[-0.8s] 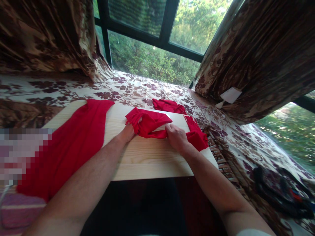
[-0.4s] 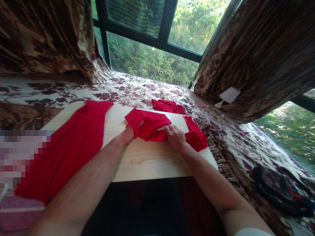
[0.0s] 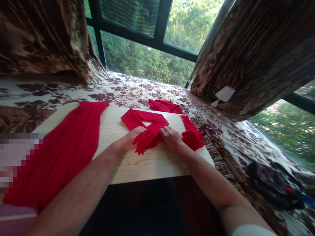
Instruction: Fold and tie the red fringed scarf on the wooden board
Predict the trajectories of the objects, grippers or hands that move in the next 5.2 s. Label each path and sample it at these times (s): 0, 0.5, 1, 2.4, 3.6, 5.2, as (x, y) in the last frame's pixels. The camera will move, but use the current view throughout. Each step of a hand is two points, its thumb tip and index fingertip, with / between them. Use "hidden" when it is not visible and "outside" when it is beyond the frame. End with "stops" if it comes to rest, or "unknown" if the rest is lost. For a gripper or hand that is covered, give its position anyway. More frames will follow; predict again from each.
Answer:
red fringed scarf: (153, 132) (155, 133) (157, 136) (156, 138) (156, 140) (153, 137)
left hand: (152, 139)/(151, 141) (151, 149)/(160, 144) (152, 143)/(156, 139) (151, 143)/(155, 135) (150, 143)/(154, 136) (148, 137)/(153, 134)
right hand: (163, 134)/(162, 134) (163, 134)/(162, 134) (165, 135)/(163, 133) (170, 141)/(169, 137) (172, 151)/(174, 149) (155, 131)/(154, 126)

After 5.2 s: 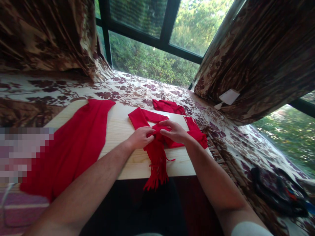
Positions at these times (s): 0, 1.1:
right hand: (160, 131)/(159, 126) (189, 115)/(186, 114)

